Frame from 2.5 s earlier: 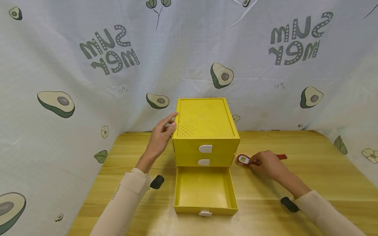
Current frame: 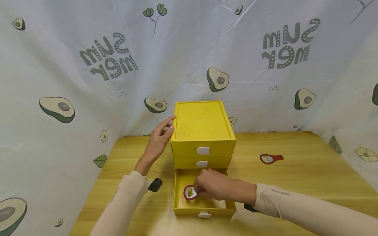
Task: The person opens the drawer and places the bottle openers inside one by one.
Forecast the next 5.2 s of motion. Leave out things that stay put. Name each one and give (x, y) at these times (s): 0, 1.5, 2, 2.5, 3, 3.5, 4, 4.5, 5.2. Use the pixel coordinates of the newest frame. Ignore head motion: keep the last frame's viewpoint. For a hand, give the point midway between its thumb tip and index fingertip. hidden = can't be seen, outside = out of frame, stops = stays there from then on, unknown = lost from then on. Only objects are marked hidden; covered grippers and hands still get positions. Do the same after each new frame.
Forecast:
red bottle opener: (271, 159) (271, 159) (271, 159) (271, 159) (270, 158) (269, 158) (267, 159) (267, 161) (257, 167)
right hand: (208, 196) (233, 188) (252, 175) (266, 162) (278, 162) (276, 163) (275, 165) (275, 166) (267, 174)

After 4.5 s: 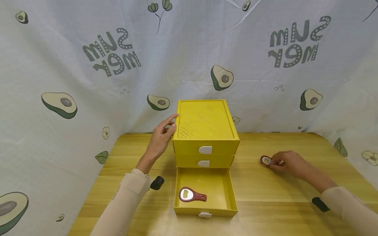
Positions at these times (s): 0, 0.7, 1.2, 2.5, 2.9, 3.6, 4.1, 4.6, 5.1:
red bottle opener: (271, 162) (262, 168) (251, 174) (209, 186) (210, 183) stops
right hand: (279, 167) (271, 175) (260, 183) (218, 193) (218, 192) (222, 191) (223, 204) (217, 226) (216, 220)

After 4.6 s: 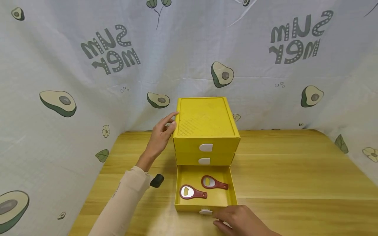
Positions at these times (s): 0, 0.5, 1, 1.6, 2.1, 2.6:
yellow plastic drawer with white handle: (206, 191) (206, 191) (204, 181) (204, 173) (204, 171) (204, 170)
right hand: (218, 223) (217, 218) (215, 202) (215, 186) (215, 178) (215, 175)

